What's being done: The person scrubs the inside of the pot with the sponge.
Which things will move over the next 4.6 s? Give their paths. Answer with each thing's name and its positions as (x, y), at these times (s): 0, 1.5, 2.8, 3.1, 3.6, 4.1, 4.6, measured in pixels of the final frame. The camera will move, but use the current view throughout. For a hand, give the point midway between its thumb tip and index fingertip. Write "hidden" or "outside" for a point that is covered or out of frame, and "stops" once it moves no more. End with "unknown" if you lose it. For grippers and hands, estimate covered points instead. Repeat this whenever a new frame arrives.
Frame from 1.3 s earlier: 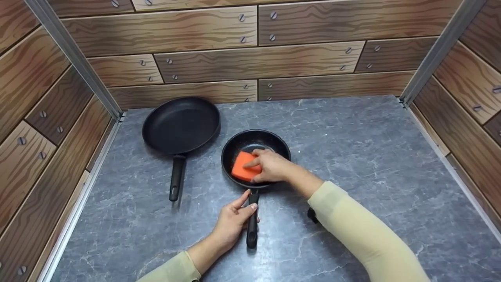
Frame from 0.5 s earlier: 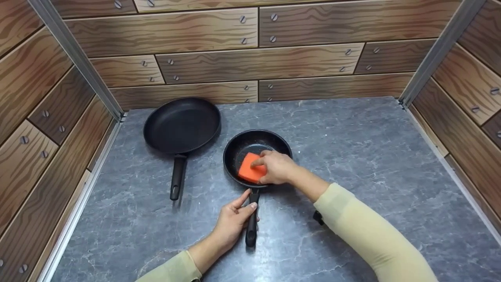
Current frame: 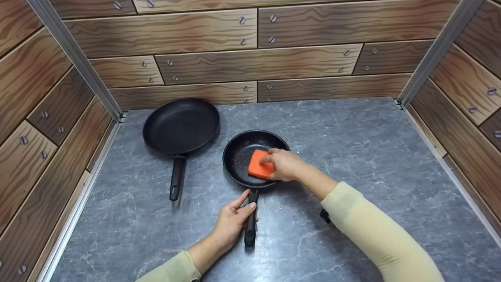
orange sponge: (262, 164) (258, 153) (251, 166) (265, 157) (297, 151) (317, 156) (332, 167)
right hand: (271, 173) (266, 163) (260, 172) (273, 165) (303, 160) (322, 164) (336, 174)

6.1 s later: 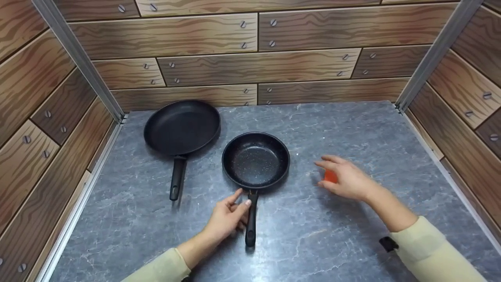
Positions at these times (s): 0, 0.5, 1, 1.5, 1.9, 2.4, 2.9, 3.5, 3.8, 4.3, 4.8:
small black speckled frying pan: (256, 162) (256, 162) (256, 162) (255, 162) (258, 159) (269, 152) (285, 142) (302, 135) (307, 132) (311, 128) (311, 126)
left hand: (253, 196) (236, 179) (241, 178) (241, 178) (244, 176) (256, 167) (272, 156) (289, 149) (293, 148) (296, 143) (297, 141)
right hand: (322, 175) (303, 178) (287, 181) (286, 178) (289, 175) (300, 167) (314, 156) (330, 149) (335, 146) (338, 141) (339, 138)

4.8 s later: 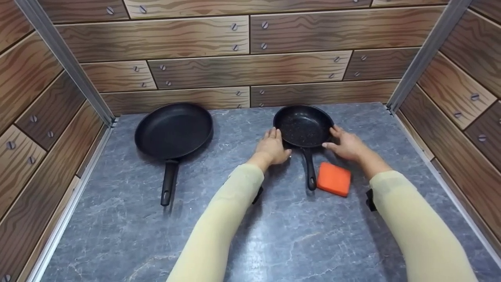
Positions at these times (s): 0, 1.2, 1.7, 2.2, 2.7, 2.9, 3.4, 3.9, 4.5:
large black frying pan: (174, 132) (174, 132) (174, 132) (174, 132) (174, 132) (174, 132) (174, 132) (178, 135) (186, 139)
left hand: (290, 143) (198, 130) (169, 140) (161, 147) (160, 151) (160, 152) (161, 152) (165, 155) (173, 160)
right hand: (332, 140) (274, 126) (239, 136) (218, 142) (209, 146) (209, 148) (210, 150) (214, 151) (223, 154)

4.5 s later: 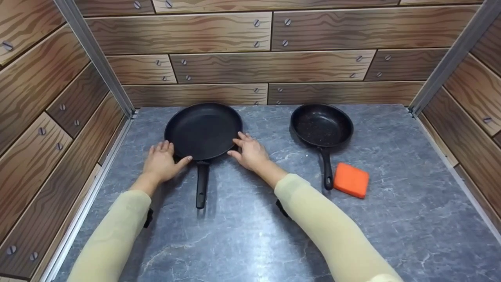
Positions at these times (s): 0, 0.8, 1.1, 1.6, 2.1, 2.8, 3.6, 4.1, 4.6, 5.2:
large black frying pan: (204, 133) (215, 138) (221, 140) (233, 146) (242, 152) (245, 158) stops
right hand: (239, 150) (252, 155) (258, 157) (271, 164) (280, 171) (286, 177) stops

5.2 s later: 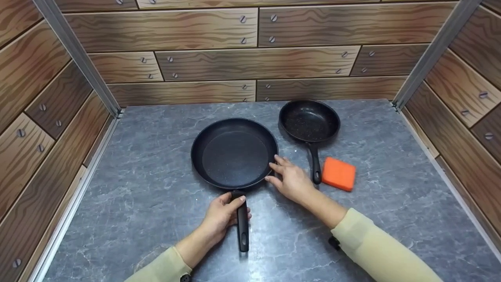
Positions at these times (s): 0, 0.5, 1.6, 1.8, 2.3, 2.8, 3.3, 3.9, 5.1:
orange sponge: (339, 174) (339, 174) (339, 174) (339, 174) (338, 174) (339, 173) (343, 141) (279, 155) (259, 170)
right hand: (275, 173) (276, 173) (350, 151) (348, 160) (342, 176) (343, 176) (348, 148) (287, 159) (264, 176)

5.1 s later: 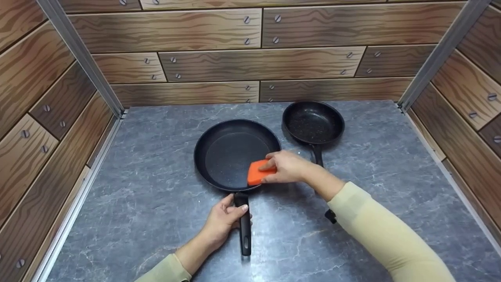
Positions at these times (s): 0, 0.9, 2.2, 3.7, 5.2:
orange sponge: (262, 172) (248, 179) (226, 182) (210, 165) (215, 142)
right hand: (268, 178) (254, 184) (234, 186) (217, 171) (221, 150)

